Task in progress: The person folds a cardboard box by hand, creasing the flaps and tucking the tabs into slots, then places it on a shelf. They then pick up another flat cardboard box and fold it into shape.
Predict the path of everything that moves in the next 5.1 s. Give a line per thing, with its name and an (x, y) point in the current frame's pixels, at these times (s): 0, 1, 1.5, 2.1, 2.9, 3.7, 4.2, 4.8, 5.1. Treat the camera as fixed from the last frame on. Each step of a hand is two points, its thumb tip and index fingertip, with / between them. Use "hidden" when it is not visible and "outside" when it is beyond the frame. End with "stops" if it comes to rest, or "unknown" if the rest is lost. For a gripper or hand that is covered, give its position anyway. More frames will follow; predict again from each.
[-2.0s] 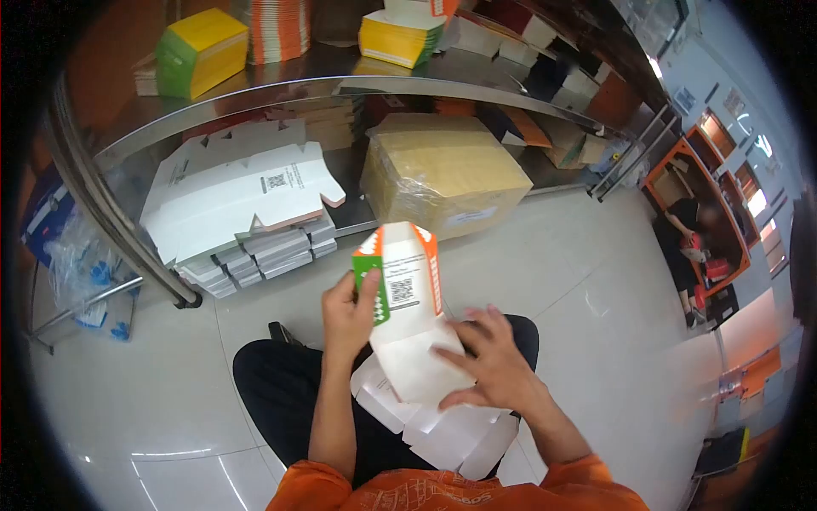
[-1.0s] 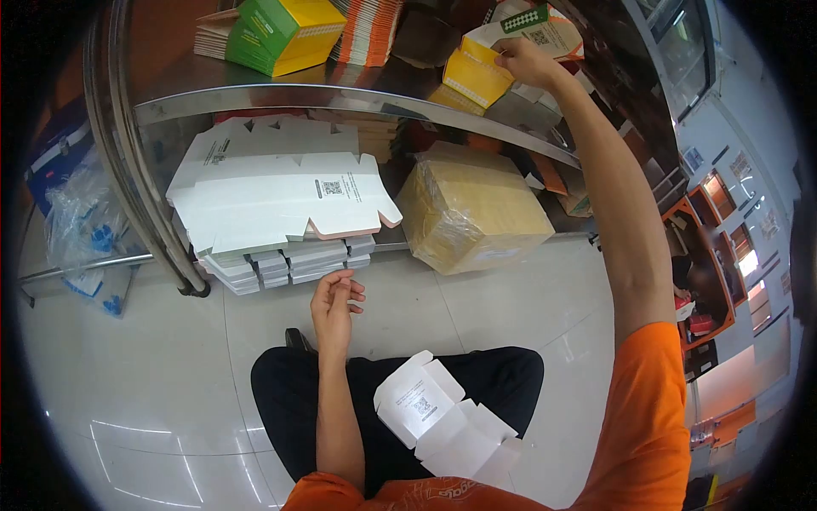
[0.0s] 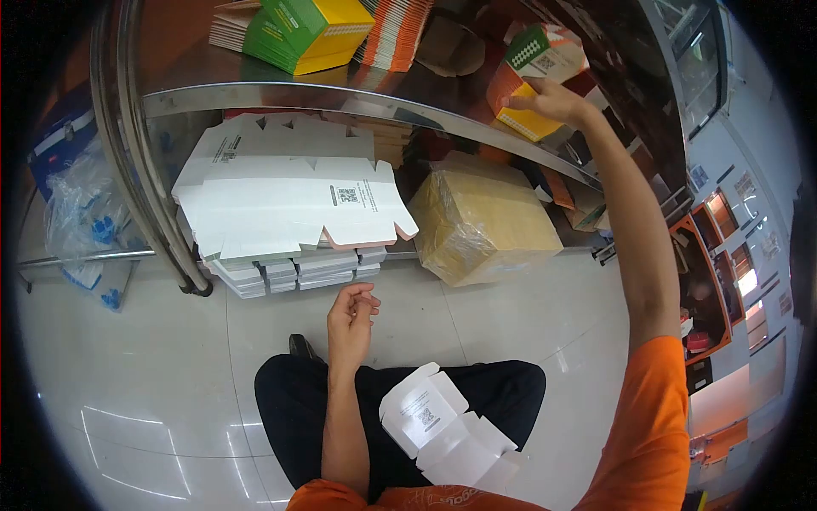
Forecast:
printed cardboard box blank: (444, 431) (466, 431) (497, 415) (526, 395) (517, 362) (518, 351) (521, 338) (516, 338) (511, 332)
flat white cardboard box blank: hidden hidden (448, 446) (456, 445) (453, 429) stops
left hand: (365, 291)/(372, 285) (455, 372)/(452, 366) (471, 364)/(468, 362) (471, 345)/(467, 333) (544, 404)/(546, 381) (536, 388)/(538, 379) (533, 391)/(541, 380) (534, 396)/(542, 382) (530, 388)/(535, 375)
right hand: (504, 101)/(517, 80) (532, 446)/(531, 447) (551, 424)/(552, 410) (580, 405)/(584, 388) (546, 388)/(552, 372) (548, 384)/(546, 384) (544, 385)/(546, 388) (549, 384)/(550, 386) (540, 387)/(545, 384)

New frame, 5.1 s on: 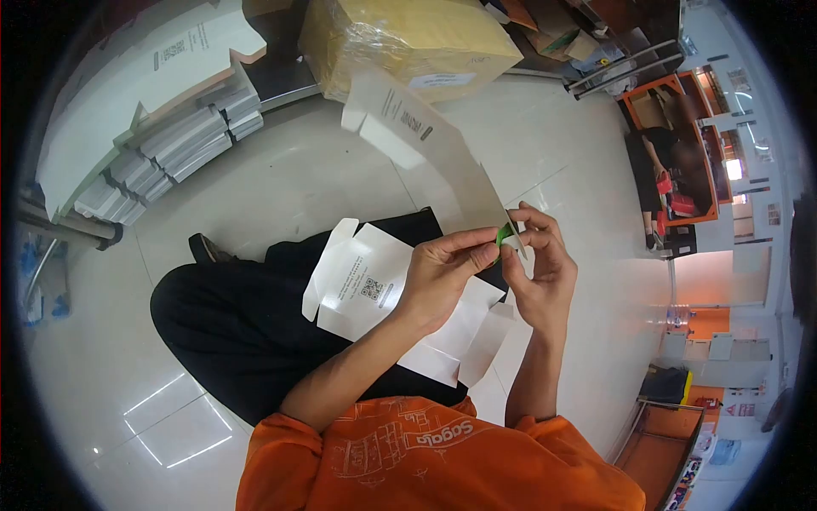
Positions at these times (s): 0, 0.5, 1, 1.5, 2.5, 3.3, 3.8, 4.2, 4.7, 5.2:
printed cardboard box blank: (440, 156) (457, 143) (466, 141) (426, 142) (418, 172) (404, 192) (429, 158) (428, 199) (420, 214) (432, 227)
left hand: (487, 248)/(495, 227) (491, 252)/(499, 231) (494, 258)/(504, 235) (485, 252)/(495, 230) (487, 252)/(496, 232) (475, 246)/(479, 221) (473, 228)/(477, 213) (471, 246)/(475, 222) (463, 218)/(456, 216) (444, 242)/(445, 227)
right hand: (504, 246)/(513, 241) (502, 251)/(511, 247) (503, 247)/(514, 246) (500, 254)/(503, 246) (489, 263)/(502, 255) (481, 262)/(498, 262) (471, 252)/(513, 202) (465, 245)/(495, 206) (497, 251)/(502, 229) (493, 245)/(513, 241)

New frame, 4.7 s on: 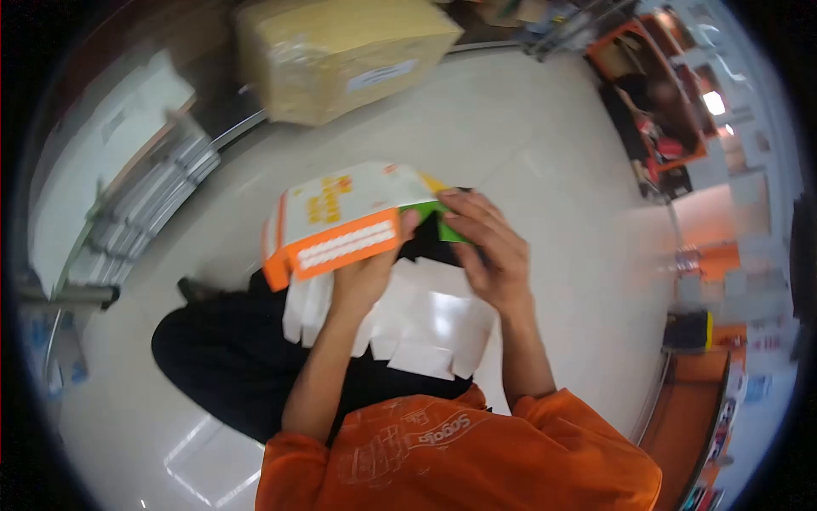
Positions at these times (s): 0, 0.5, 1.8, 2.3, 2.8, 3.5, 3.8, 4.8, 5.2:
printed cardboard box blank: (364, 217) (382, 227) (394, 228) (393, 265) (390, 285) (410, 233) (414, 231) (413, 238) (418, 277)
left hand: (407, 212)/(404, 210) (405, 238)/(403, 222) (408, 233)/(406, 215) (402, 239)/(402, 220) (374, 223)/(404, 212) (411, 232)/(401, 189) (429, 231)/(411, 189) (437, 244)/(421, 195) (447, 243)/(428, 211)
right hand: (454, 237)/(449, 214) (444, 233)/(461, 224) (460, 247)/(468, 237) (454, 251)/(466, 245) (454, 262)/(481, 219) (463, 247)/(455, 223) (424, 258)/(431, 225) (435, 227)/(427, 208) (430, 220)/(429, 194)

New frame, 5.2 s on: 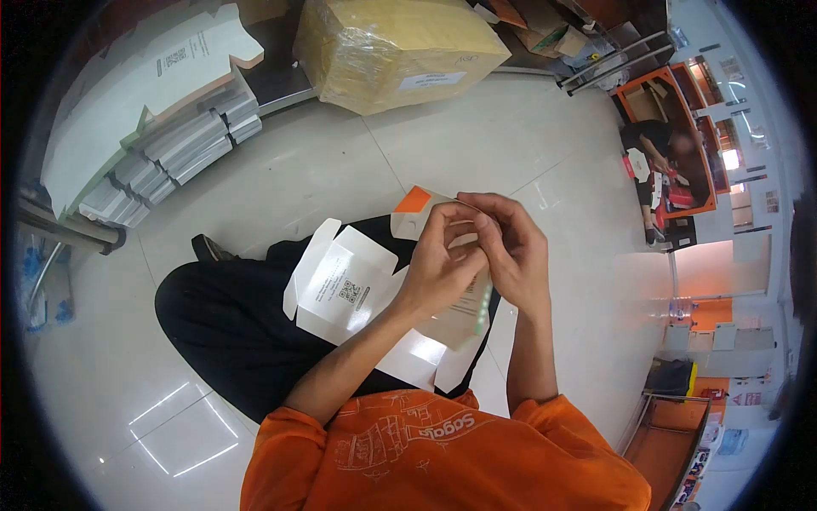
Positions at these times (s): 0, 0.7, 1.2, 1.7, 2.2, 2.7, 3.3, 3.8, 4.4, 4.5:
printed cardboard box blank: (453, 268) (451, 274) (427, 232) (419, 245) (436, 235) (444, 228) (433, 214) (438, 210) (432, 220) (434, 223)
left hand: (485, 241)/(470, 210) (496, 255)/(464, 221) (455, 207)/(450, 216) (447, 194)/(460, 206) (455, 215)/(467, 211) (468, 222)/(475, 200) (447, 212)/(453, 197) (437, 211)/(439, 189) (440, 213)/(437, 196) (439, 211)/(437, 201)
right hand: (475, 217)/(477, 194) (486, 209)/(479, 199) (471, 203)/(472, 188) (463, 206)/(469, 186) (474, 207)/(481, 201) (475, 207)/(491, 208) (476, 227)/(473, 209) (471, 215)/(482, 202) (460, 242)/(464, 226) (464, 242)/(468, 233)

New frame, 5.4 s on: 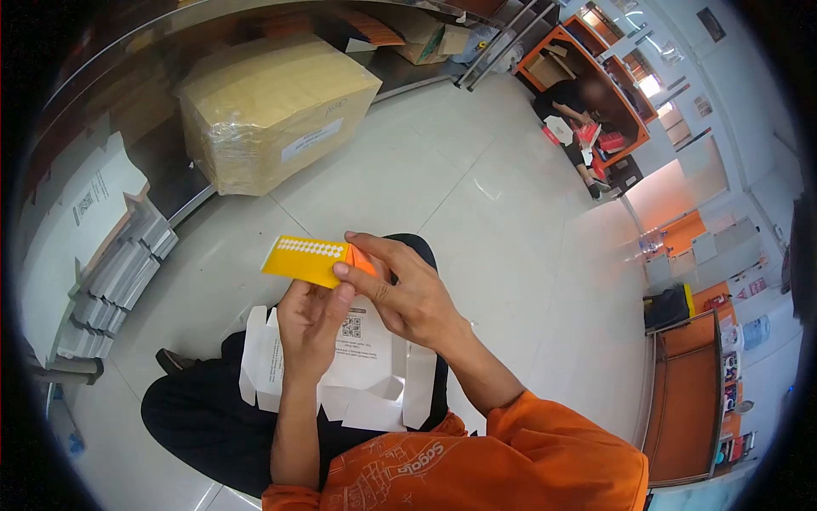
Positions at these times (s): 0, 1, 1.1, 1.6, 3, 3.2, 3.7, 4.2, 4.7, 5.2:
printed cardboard box blank: (342, 296) (362, 315) (357, 315) (350, 308) (358, 326) (358, 329) (361, 324) (317, 270) (308, 267) (307, 265)
left hand: (340, 286)/(337, 255) (304, 258)/(323, 262) (312, 261)/(328, 266) (321, 261)/(332, 260) (315, 259)/(320, 266) (312, 258)/(317, 267) (338, 264)/(340, 269) (353, 270)/(346, 253) (345, 268)/(343, 254) (340, 274)/(340, 258)
right hand: (367, 282)/(339, 256) (379, 297)/(356, 284) (374, 295)/(357, 279) (365, 287)/(368, 281) (369, 284)/(358, 265) (363, 278)/(359, 265) (365, 261)/(369, 249) (370, 276)/(368, 252) (360, 272)/(359, 251) (352, 267)/(358, 257)

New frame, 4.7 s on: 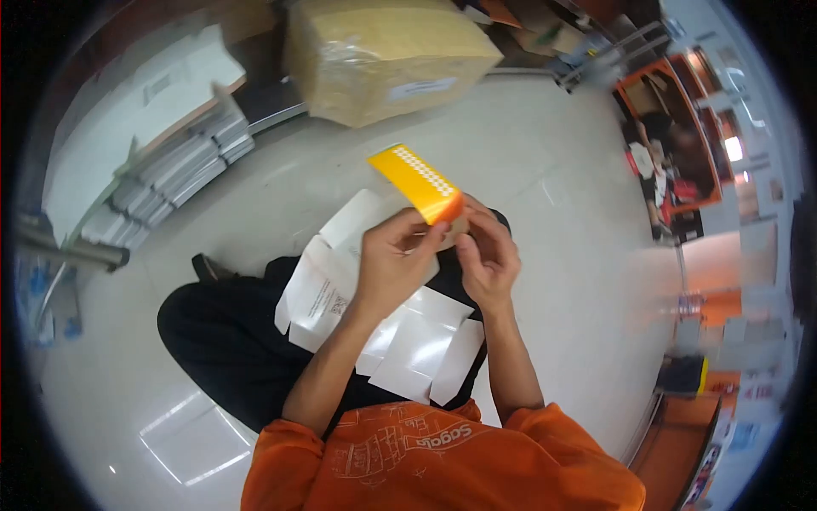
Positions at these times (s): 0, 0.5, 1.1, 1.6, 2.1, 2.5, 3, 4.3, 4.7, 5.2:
printed cardboard box blank: (402, 211) (400, 208) (407, 211) (408, 217) (404, 221) (407, 231) (412, 231) (419, 229) (401, 228) (409, 242)
left hand: (442, 224)/(443, 208) (433, 227)/(438, 212) (431, 232)/(443, 218) (435, 231)/(447, 216) (438, 231)/(451, 218) (427, 222)/(439, 206) (439, 231)/(443, 212) (453, 239)/(463, 223) (464, 243)/(465, 218) (475, 269)/(481, 247)
right hand: (456, 232)/(462, 211) (448, 224)/(459, 217) (453, 234)/(467, 232) (454, 233)/(467, 231) (460, 228)/(467, 224) (454, 223)/(462, 215) (456, 230)/(461, 221) (464, 230)/(477, 230) (467, 247)/(474, 236) (480, 261)/(487, 258)

